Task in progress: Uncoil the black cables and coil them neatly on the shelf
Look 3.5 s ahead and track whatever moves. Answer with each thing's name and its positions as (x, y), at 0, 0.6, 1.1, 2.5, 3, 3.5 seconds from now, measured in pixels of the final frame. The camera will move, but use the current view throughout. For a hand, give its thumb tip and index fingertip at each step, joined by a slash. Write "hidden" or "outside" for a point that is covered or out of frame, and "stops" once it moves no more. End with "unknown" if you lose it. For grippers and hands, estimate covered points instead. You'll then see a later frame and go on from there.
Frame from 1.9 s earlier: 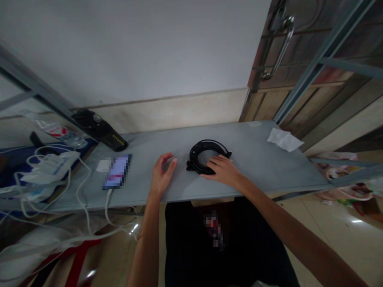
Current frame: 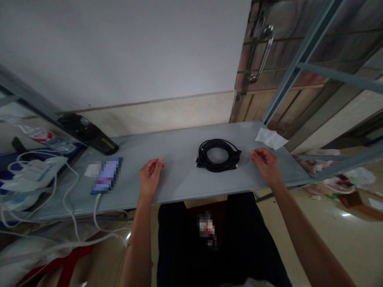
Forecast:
black cable: (218, 155) (218, 155) (218, 155) (217, 155) (227, 149) (231, 148)
right hand: (251, 152)/(252, 154) (251, 152)/(252, 156) (250, 152)/(252, 156) (211, 172)/(215, 158) (215, 163)/(224, 159) (222, 155)/(228, 155)

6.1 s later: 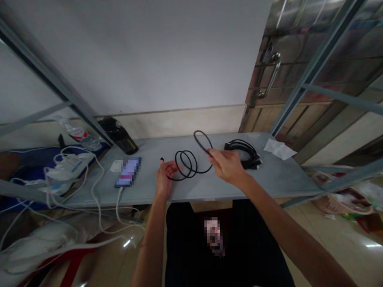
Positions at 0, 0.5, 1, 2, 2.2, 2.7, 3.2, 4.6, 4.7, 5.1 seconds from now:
black cable: (191, 162) (183, 163) (185, 162) (189, 165) (189, 164) (191, 166) (192, 164) stops
black cable: hidden hidden hidden hidden hidden hidden hidden (245, 151) (246, 150) (257, 150)
left hand: (163, 160)/(175, 163) (175, 162)/(178, 162) (180, 167)/(178, 164) (181, 165)/(178, 160) (180, 165)/(175, 158) (181, 169)/(181, 160) (196, 177)/(194, 170) (192, 173)/(193, 171) stops
right hand: (207, 158)/(204, 155) (180, 184)/(181, 177) (191, 173)/(188, 172) (204, 168)/(199, 153) (206, 165)/(202, 152) (204, 160)/(201, 155) (202, 160)/(200, 155) (243, 164)/(241, 160) (245, 163)/(243, 159) (261, 157)/(259, 154)

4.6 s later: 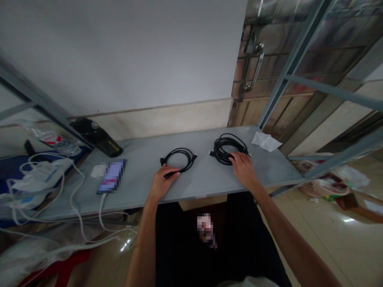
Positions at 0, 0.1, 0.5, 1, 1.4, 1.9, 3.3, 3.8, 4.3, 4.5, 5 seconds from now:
black cable: (233, 146) (234, 144) (243, 144) (271, 140) (208, 177) (196, 190) (196, 189) (218, 180) (222, 182) (231, 179) (192, 206)
left hand: (180, 172)/(181, 170) (180, 172)/(181, 170) (180, 172)/(180, 171) (202, 192)/(197, 175) (207, 182)/(211, 174) (192, 190)/(198, 193) (196, 191)/(203, 191) (145, 197)/(160, 195) (110, 204)/(130, 200) (140, 197)/(155, 198) (173, 202)/(182, 193)
right hand: (231, 159)/(229, 155) (233, 158)/(231, 154) (247, 151)/(246, 148) (270, 163)/(265, 159) (220, 187)/(213, 178) (208, 201)/(203, 201) (210, 202)/(204, 204) (289, 166)/(279, 164) unknown

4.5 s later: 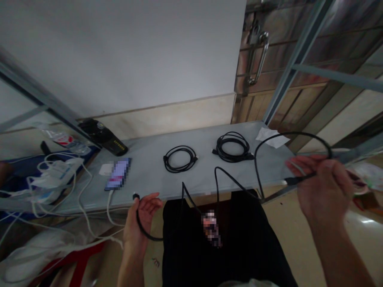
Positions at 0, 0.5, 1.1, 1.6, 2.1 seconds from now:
black cable: (230, 177) (191, 204) (189, 194) (198, 187) (188, 180)
left hand: (141, 195)/(157, 196) (173, 200)/(183, 191) (170, 182)/(178, 172) (176, 173)/(185, 166) (166, 166)/(176, 160)
right hand: (320, 160)/(309, 159) (204, 202)/(198, 204) (206, 206)/(205, 212) (197, 219)/(190, 207) (184, 214)/(185, 203)

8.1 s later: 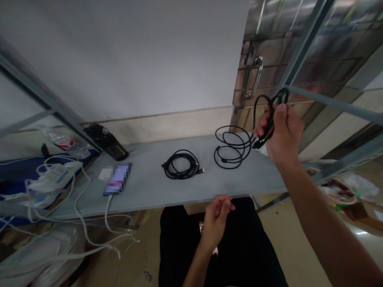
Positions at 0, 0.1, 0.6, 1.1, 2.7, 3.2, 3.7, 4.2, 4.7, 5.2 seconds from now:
black cable: (263, 124) (273, 116) (248, 134) (290, 101) hidden hidden hidden (239, 150) (265, 134) (264, 138)
black cable: (228, 155) (228, 155) (228, 155) (237, 150) (230, 153) stops
left hand: (230, 200)/(233, 201) (228, 194)/(230, 193) (231, 167)/(222, 161) (224, 153)/(221, 159) (212, 145)/(212, 142) (212, 152)/(214, 143) (234, 169)/(237, 169) (234, 156)/(240, 153) (233, 186)/(233, 167) (241, 186)/(242, 175)
right hand: (283, 103)/(267, 113) (295, 94)/(275, 106) (258, 119)/(245, 125) (336, 80)/(301, 96) unknown

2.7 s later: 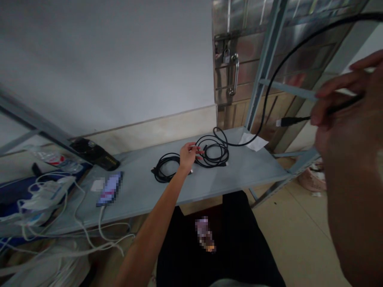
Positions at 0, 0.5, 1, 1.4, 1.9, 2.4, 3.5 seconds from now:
black cable: hidden hidden hidden (218, 149) (241, 131) (236, 136) (204, 167)
left hand: (197, 146)/(197, 144) (198, 153)/(199, 144) (219, 167)/(223, 166) (214, 155)/(219, 152) (218, 184)/(216, 166) (222, 184)/(223, 173) (196, 219)/(200, 215)

